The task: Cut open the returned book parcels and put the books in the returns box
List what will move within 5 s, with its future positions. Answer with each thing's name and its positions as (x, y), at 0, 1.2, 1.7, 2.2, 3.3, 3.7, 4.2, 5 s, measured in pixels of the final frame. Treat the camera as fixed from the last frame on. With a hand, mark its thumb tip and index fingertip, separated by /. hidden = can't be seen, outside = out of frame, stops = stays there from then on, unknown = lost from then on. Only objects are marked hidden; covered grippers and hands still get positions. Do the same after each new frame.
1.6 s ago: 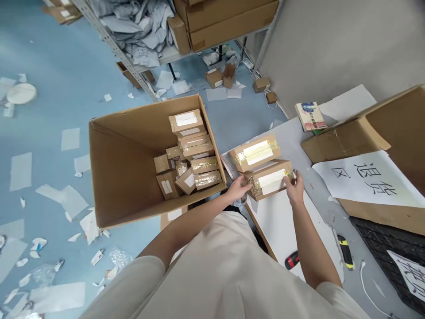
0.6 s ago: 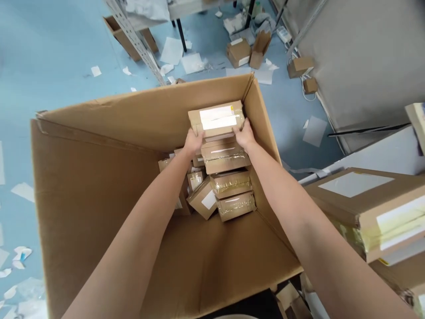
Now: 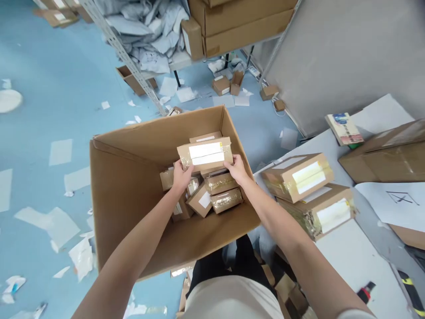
taped cardboard parcel with white labels: (205, 155) outside (347, 243) (336, 227) (369, 259) (375, 275) (373, 272) (374, 269)
left hand: (193, 165)/(185, 159) outside (341, 264)/(318, 254) (321, 244)/(305, 238) (373, 282)/(347, 253) (359, 259)/(344, 233) (360, 262)/(345, 233) (348, 260)/(342, 244)
right hand: (222, 163)/(229, 156) outside (381, 243)/(359, 229) (361, 229)/(353, 216) (391, 265)/(376, 256) (394, 309)/(383, 297) (390, 302)/(375, 289) (377, 303)/(375, 287)

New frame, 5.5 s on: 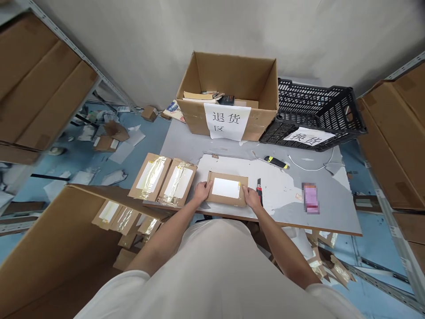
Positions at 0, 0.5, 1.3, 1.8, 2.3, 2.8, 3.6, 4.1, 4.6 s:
left hand: (212, 182)/(210, 189) (214, 201)/(207, 187) (211, 191)/(209, 193) (214, 178)/(210, 186) (208, 199)/(207, 187) (210, 187)/(209, 189) (204, 191)/(207, 188) (211, 201)/(210, 193) (211, 181)/(210, 187)
right hand: (243, 186)/(243, 194) (249, 195)/(246, 189) (247, 192)/(245, 196) (249, 179)/(247, 183) (246, 202)/(249, 187) (248, 191)/(246, 192) (250, 197)/(246, 192) (242, 207)/(244, 193) (248, 184)/(246, 190)

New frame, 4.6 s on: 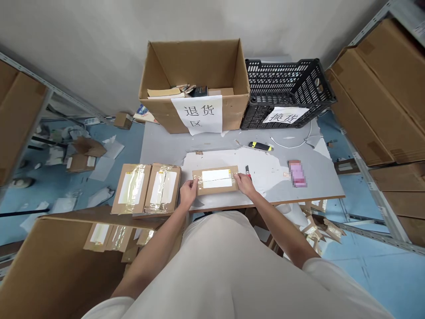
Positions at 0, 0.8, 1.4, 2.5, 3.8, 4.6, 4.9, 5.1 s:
red and black utility knife: (248, 172) (248, 179) (206, 174) (200, 177) (268, 180) (261, 176) stops
left hand: (197, 179)/(197, 185) (197, 175)/(197, 181) (207, 195)/(211, 185) (204, 191)/(210, 184) (218, 193)/(209, 174) (223, 188)/(212, 165) stops
right hand: (235, 174)/(235, 180) (244, 187)/(250, 179) (228, 178)/(218, 167) (221, 176)/(207, 176) (258, 184)/(253, 173) (251, 184)/(248, 173) stops

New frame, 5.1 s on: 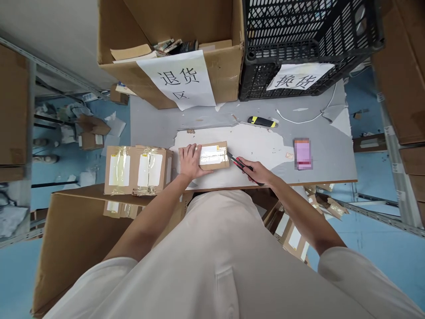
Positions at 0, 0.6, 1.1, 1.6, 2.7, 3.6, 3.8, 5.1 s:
red and black utility knife: (242, 166) (258, 172) (234, 164) (227, 151) (237, 160) (241, 172) (245, 172) (256, 187)
left hand: (213, 171)/(201, 146) (213, 171)/(202, 146) (185, 154)/(187, 153) (198, 176)/(196, 178) (189, 163)/(185, 158) (207, 176)/(200, 150) stops
right hand: (245, 171)/(239, 158) (254, 179)/(258, 167) (230, 162)/(235, 159) (223, 152)/(224, 147) (234, 161)/(238, 158) (238, 175)/(240, 160) (243, 177)/(242, 162) (248, 193)/(256, 174)

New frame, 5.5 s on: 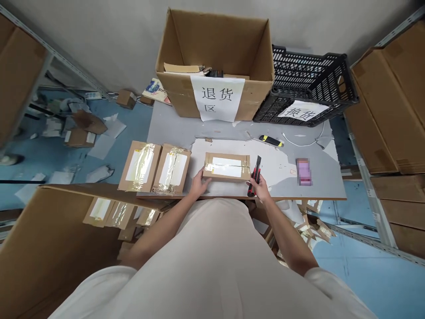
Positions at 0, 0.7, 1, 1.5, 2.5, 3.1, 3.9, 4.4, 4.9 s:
taped cardboard parcel with white labels: (226, 167) (228, 173) (228, 173) (229, 161) (228, 155) (230, 155) stops
red and black utility knife: (254, 177) (256, 181) (253, 185) (257, 156) (223, 153) (243, 155) (269, 172) (264, 172) (266, 180)
left hand: (211, 179)/(205, 166) (204, 183)/(205, 175) (212, 188)/(210, 179) (217, 169)/(210, 160) (220, 169)/(225, 164) (220, 168)/(227, 165) (227, 169)/(229, 159) (230, 169)/(228, 146) (231, 167)/(228, 145)
right hand: (250, 178)/(251, 174) (251, 184)/(253, 178) (246, 190)/(249, 185) (250, 158)/(254, 162) (231, 154)/(218, 151) (248, 157)/(237, 155) (269, 172)/(272, 159) (262, 170)/(261, 160) (266, 180)/(263, 170)

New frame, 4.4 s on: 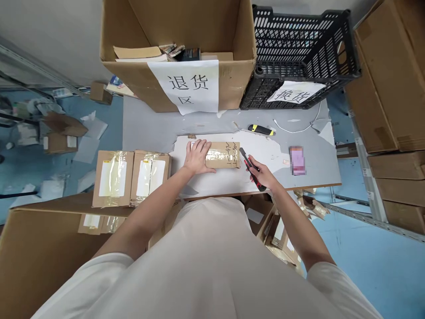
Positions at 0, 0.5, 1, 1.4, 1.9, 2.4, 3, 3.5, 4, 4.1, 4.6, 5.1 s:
taped cardboard parcel with white labels: (216, 155) (216, 154) (218, 161) (219, 161) (219, 163) (216, 162) (216, 163) (216, 162) (215, 163) (215, 162) (214, 164) (214, 157)
red and black utility knife: (252, 169) (256, 176) (239, 162) (241, 189) (254, 164) (256, 169) (255, 170) (255, 184) (265, 174) (258, 170) (244, 189) (244, 189)
left hand: (216, 169)/(212, 143) (217, 166)/(210, 142) (207, 178)/(204, 166) (212, 149)/(208, 133) (200, 165)/(192, 164) (214, 175)/(209, 150) (217, 178)/(209, 152) (218, 178)/(209, 152) (216, 179)/(211, 158) (214, 181)/(213, 163) (211, 186)/(213, 171) (209, 189)/(212, 173)
right hand: (250, 168)/(249, 155) (255, 179)/(252, 167) (233, 159)/(234, 155) (236, 185)/(236, 181) (249, 163)/(250, 158) (250, 172)/(252, 157) (252, 177)/(248, 161) (254, 191)/(249, 176) (262, 179)/(269, 164) (254, 178)/(261, 165) (229, 164)/(230, 145) (227, 140)/(229, 137)

